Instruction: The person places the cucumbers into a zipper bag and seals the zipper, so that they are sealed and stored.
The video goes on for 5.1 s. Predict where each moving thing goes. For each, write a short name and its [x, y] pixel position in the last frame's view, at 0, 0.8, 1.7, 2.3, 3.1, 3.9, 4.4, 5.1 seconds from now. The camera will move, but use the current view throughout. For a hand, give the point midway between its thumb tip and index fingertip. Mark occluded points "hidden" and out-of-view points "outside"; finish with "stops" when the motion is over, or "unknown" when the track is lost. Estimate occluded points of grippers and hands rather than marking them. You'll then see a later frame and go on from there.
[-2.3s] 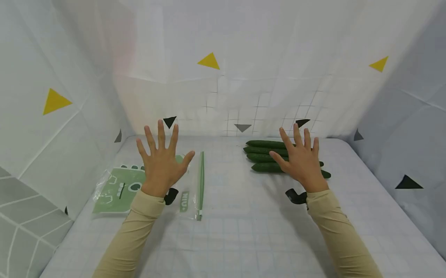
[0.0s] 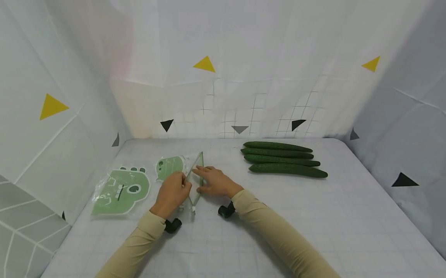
left hand: [191, 185] [185, 181] stops
right hand: [199, 180] [200, 179] [201, 177] [219, 173] [264, 170] [297, 164] [308, 168] [310, 173]

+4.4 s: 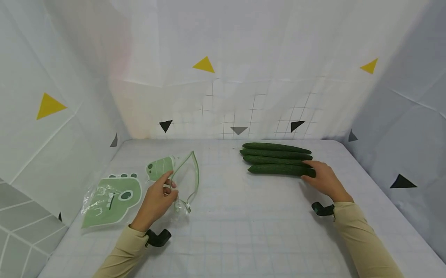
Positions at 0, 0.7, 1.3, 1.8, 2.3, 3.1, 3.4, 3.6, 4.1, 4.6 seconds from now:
clear zipper bag with green dinosaur print: [141, 192] [142, 192] [141, 192] [142, 192] [142, 192] [146, 191] [147, 190] [148, 190] stops
long green cucumber: [287, 170] [287, 172] [286, 172] [285, 170] [278, 165] [258, 164] [249, 165] [242, 166] [231, 169] [217, 169]
left hand: [180, 180] [181, 181] [181, 181] [182, 181] [182, 181] [186, 182] [187, 183] [188, 183] [189, 184] [191, 184]
right hand: [307, 170] [309, 175] [307, 175] [306, 173] [299, 169] [280, 168] [271, 168] [265, 169] [252, 172] [239, 173]

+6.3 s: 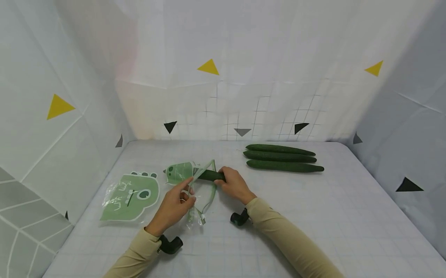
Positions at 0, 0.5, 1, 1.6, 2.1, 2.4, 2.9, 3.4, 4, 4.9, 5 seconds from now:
long green cucumber: [200, 174] [200, 175] [202, 173] [196, 173] [186, 171] [183, 170] [176, 169] [174, 169] [169, 169] stops
right hand: [221, 179] [226, 181] [234, 182] [226, 178] [217, 174] [212, 173] [206, 175] [213, 176] [212, 177] [230, 175] [235, 174]

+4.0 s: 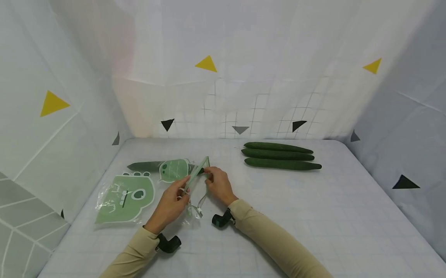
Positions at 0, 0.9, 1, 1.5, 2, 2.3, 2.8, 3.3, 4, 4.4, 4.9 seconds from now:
right hand: [210, 176] [228, 173] [234, 172] [272, 161] [291, 160] [301, 159] [307, 163] [311, 166] [311, 169] [310, 171] [307, 171]

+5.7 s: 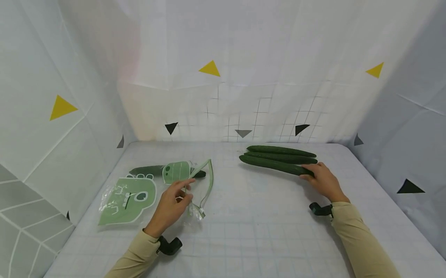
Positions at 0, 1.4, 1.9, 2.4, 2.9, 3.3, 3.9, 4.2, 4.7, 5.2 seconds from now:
long green cucumber: [279, 166] [254, 171] [242, 176] [231, 178] [222, 177] [217, 176] [207, 181] [198, 182] [192, 181] [187, 181]
right hand: [305, 172] [283, 174] [271, 179] [258, 179] [247, 179] [241, 179] [232, 182] [225, 183] [219, 182] [212, 183]

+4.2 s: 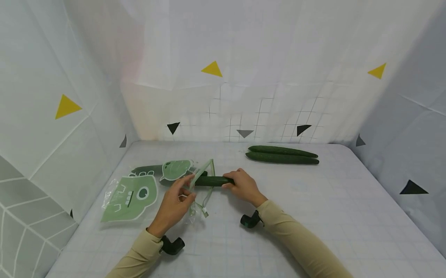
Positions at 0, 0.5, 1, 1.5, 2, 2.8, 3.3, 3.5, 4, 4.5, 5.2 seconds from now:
long green cucumber: [199, 181] [193, 180] [189, 180] [189, 181] [182, 181] [174, 181] [171, 181] stops
right hand: [227, 182] [220, 182] [214, 183] [227, 186] [221, 184] [213, 182] [208, 180] [206, 181] [210, 180] [239, 171] [289, 157]

